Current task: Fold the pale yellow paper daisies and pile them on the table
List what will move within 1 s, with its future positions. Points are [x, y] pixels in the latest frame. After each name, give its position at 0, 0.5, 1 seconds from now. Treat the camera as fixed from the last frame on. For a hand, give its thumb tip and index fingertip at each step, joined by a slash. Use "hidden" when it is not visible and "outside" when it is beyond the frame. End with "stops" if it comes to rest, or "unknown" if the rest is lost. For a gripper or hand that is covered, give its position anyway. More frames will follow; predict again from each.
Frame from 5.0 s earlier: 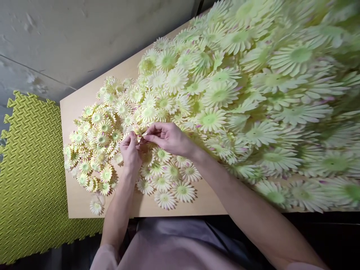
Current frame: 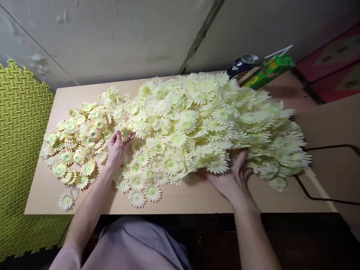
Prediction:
large heap of unfolded paper daisies: [217, 131] [208, 121] [200, 122]
right hand: [201, 168]/[226, 148] [209, 151]/[220, 131] unknown

